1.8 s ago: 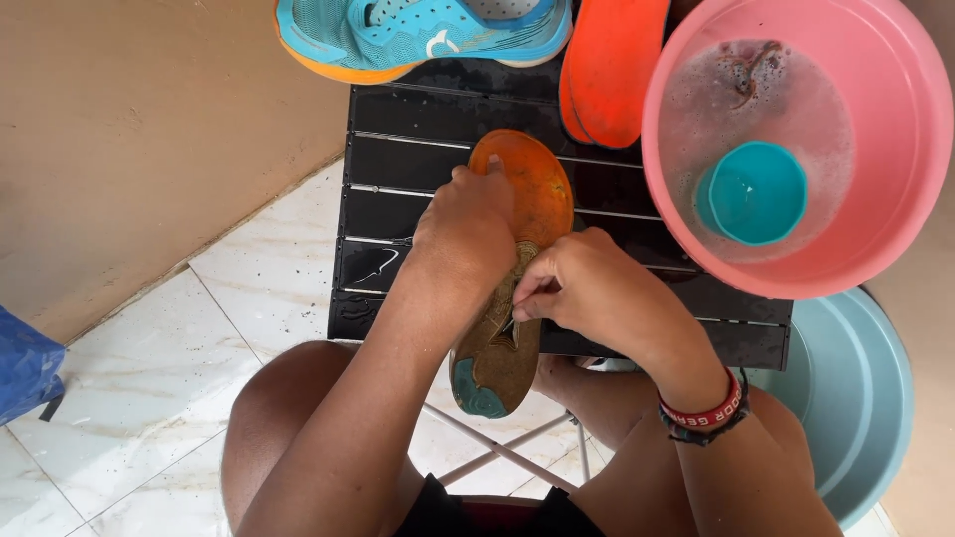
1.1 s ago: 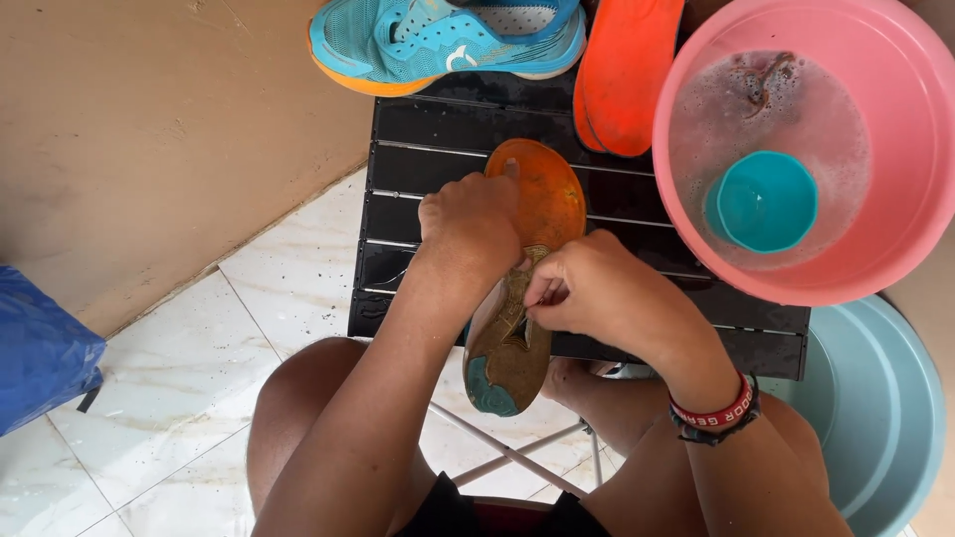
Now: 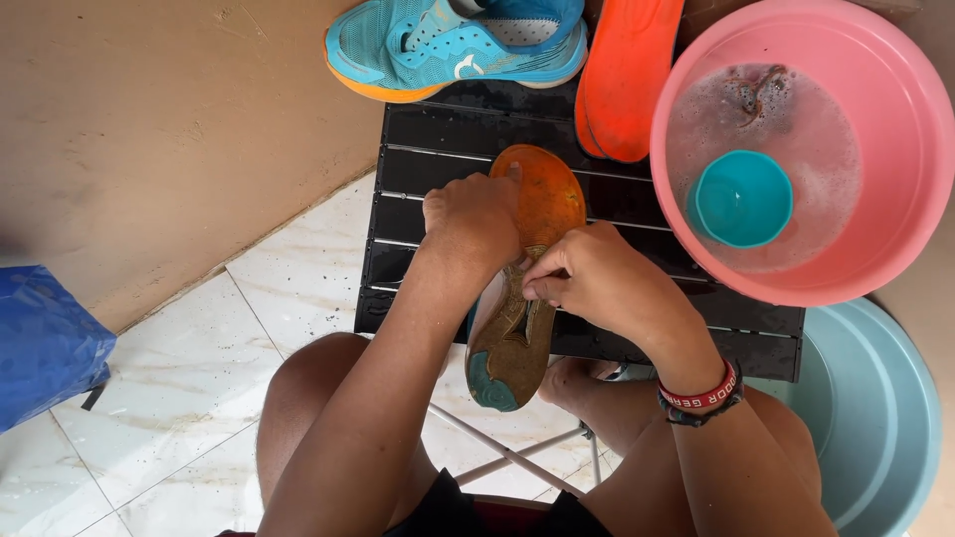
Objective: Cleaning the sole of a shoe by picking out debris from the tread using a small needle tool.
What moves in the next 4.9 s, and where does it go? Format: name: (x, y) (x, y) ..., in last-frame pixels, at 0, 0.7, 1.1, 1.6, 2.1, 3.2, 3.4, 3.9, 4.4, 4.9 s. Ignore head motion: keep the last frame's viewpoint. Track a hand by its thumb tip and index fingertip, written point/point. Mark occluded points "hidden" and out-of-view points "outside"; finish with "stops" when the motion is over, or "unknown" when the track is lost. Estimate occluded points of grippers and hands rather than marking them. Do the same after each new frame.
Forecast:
small needle tool: (524, 298) (525, 304) (522, 321) (523, 312) (524, 317) (515, 321) (525, 312) (513, 325) (526, 310) (535, 291)
left hand: (497, 227)/(508, 195) (503, 241)/(511, 162) (501, 248)/(510, 163) (512, 254)/(510, 167) (523, 254)/(509, 170) (522, 257)/(510, 169) (522, 254)/(511, 170) (523, 254)/(510, 169) (525, 256)/(512, 169) (505, 245)/(506, 164)
right hand: (531, 288)/(523, 288) (534, 293)/(526, 292) (528, 308)/(523, 304) (529, 296)/(525, 297) (529, 304)/(530, 308) (524, 315)/(523, 312) (536, 306)/(541, 308) (523, 316)/(528, 318) (536, 298)/(541, 301) (544, 287)/(544, 283)

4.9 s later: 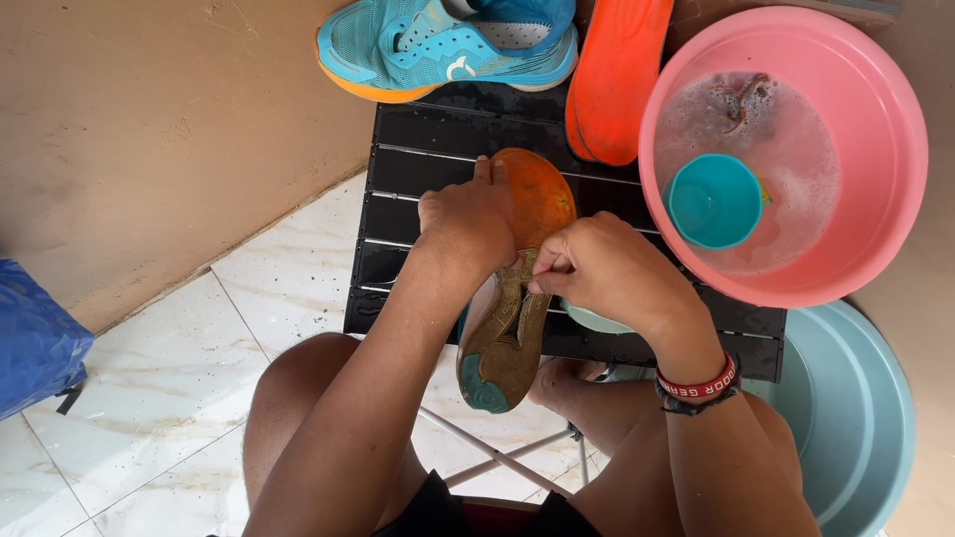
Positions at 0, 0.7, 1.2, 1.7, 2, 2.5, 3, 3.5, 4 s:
small needle tool: (527, 294) (530, 286) (511, 301) (527, 301) (521, 319) (519, 317) (519, 321) (522, 294) (523, 291)
right hand: (536, 289)/(536, 285) (540, 282)/(541, 277) (521, 292)/(516, 295) (523, 297)/(532, 289) (520, 321)/(531, 312) (519, 318)/(529, 311) (520, 322)/(530, 318) (519, 293)/(534, 294) (524, 289)/(539, 294)

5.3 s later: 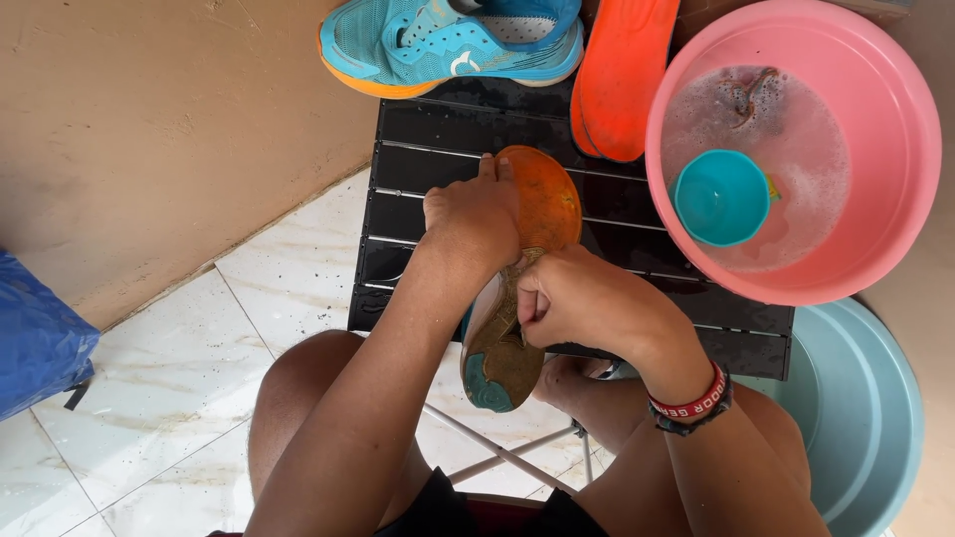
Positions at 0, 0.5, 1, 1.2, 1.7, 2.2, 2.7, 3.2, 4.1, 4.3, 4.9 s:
left hand: (506, 248)/(502, 165) (506, 249)/(502, 166) (501, 246)/(499, 167) (495, 241)/(499, 166) (493, 239)/(500, 166) (492, 239)/(500, 167) (501, 240)/(499, 168) (497, 237)/(499, 168) (494, 236)/(500, 168) (494, 233)/(500, 166) (504, 243)/(499, 167)
right hand: (532, 331)/(536, 332) (529, 336)/(541, 340) (530, 333)/(556, 336) (519, 319)/(553, 319) (526, 330)/(554, 332) (523, 324)/(545, 330) (529, 333)/(545, 340) (529, 329)/(553, 336) (530, 311)/(555, 323) (522, 333)/(540, 345) (529, 315)/(547, 328)

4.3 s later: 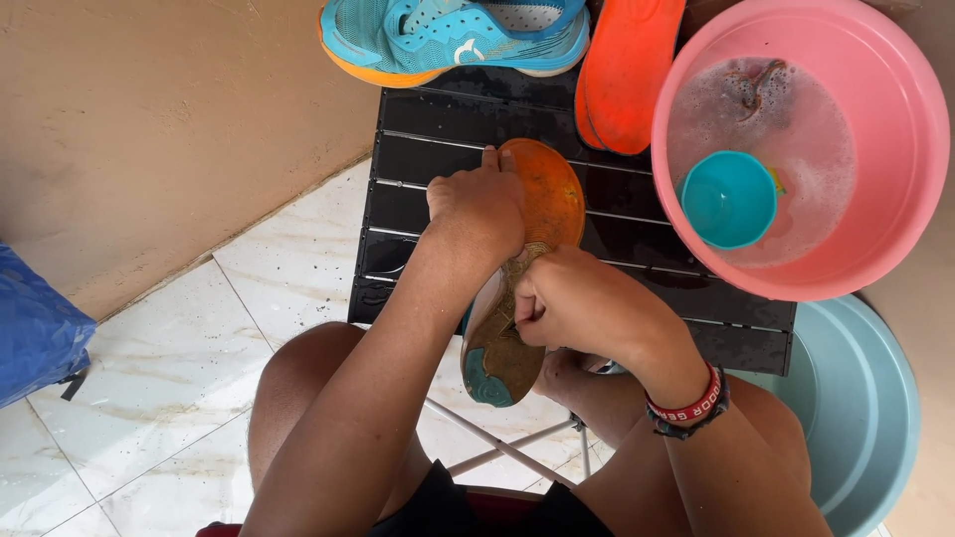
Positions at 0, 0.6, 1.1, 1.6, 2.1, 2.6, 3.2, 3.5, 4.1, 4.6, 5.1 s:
small needle tool: (518, 327) (524, 309) (529, 297) (525, 308) (516, 322) (520, 320) (523, 301) (522, 306) (520, 308) (519, 321) (520, 310)
left hand: (497, 225)/(503, 157) (506, 235)/(502, 157) (507, 236)/(502, 157) (508, 238)/(502, 157) (513, 244)/(501, 160) (507, 236)/(501, 158) (503, 233)/(502, 157) (511, 243)/(502, 158) stops
right hand: (525, 325)/(543, 338) (531, 308)/(550, 320) (537, 293)/(554, 306) (535, 311)/(547, 324) (531, 326)/(546, 337) (533, 319)/(551, 332) (536, 303)/(558, 318) (535, 302)/(557, 321) (530, 306)/(554, 320) (530, 321)/(556, 331) (531, 307)/(558, 321)

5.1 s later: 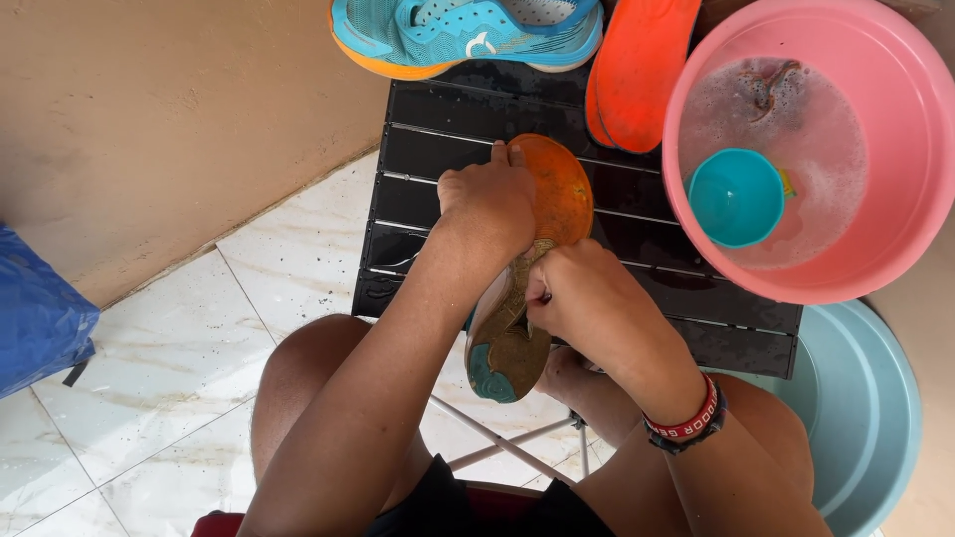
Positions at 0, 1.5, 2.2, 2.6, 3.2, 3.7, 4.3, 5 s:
small needle tool: (527, 307) (528, 320) (523, 328) (519, 325) (524, 310) (530, 308) (519, 318) (523, 315)
left hand: (521, 244)/(511, 155) (518, 240)/(512, 155) (515, 234)/(514, 155) (517, 238)/(513, 156) (508, 229)/(512, 153) stops
right hand: (538, 304)/(565, 319) (542, 318)/(542, 328) (535, 331)/(536, 336) (532, 329)/(534, 337) (538, 310)/(534, 320) (544, 311)/(540, 316) (535, 324)/(535, 329) (535, 319)/(541, 329)

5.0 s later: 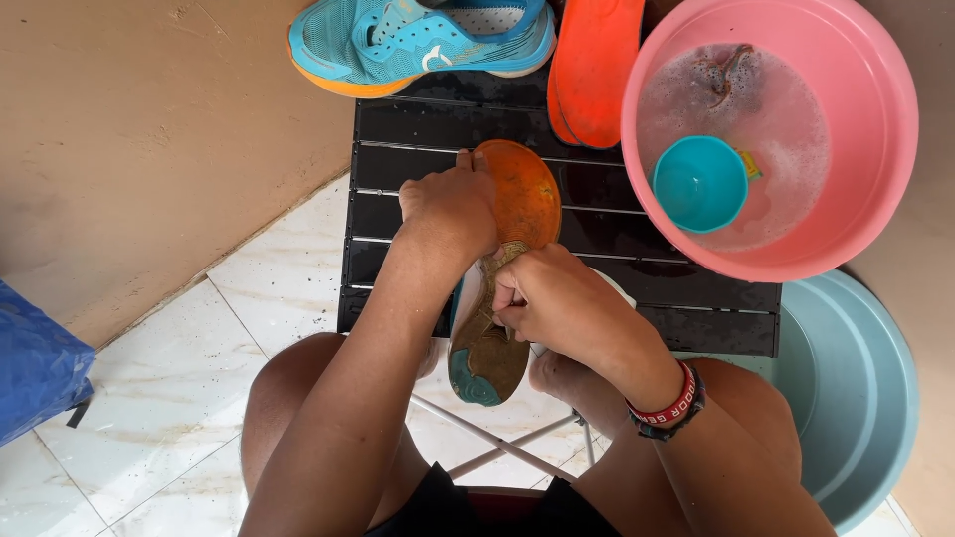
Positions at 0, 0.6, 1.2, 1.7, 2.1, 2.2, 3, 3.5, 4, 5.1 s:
small needle tool: (494, 318) (497, 325) (495, 322) (499, 329) (501, 314) (502, 306) (506, 310) (502, 313) (500, 320) (514, 288)
right hand: (507, 320)/(513, 330) (513, 322)/(522, 335) (505, 324)/(509, 336) (516, 324)/(518, 336) (519, 313)/(526, 324) (519, 306)/(528, 316) (520, 305)/(529, 315) (513, 314)/(522, 320) (512, 321)/(514, 326) (516, 293)/(526, 294)

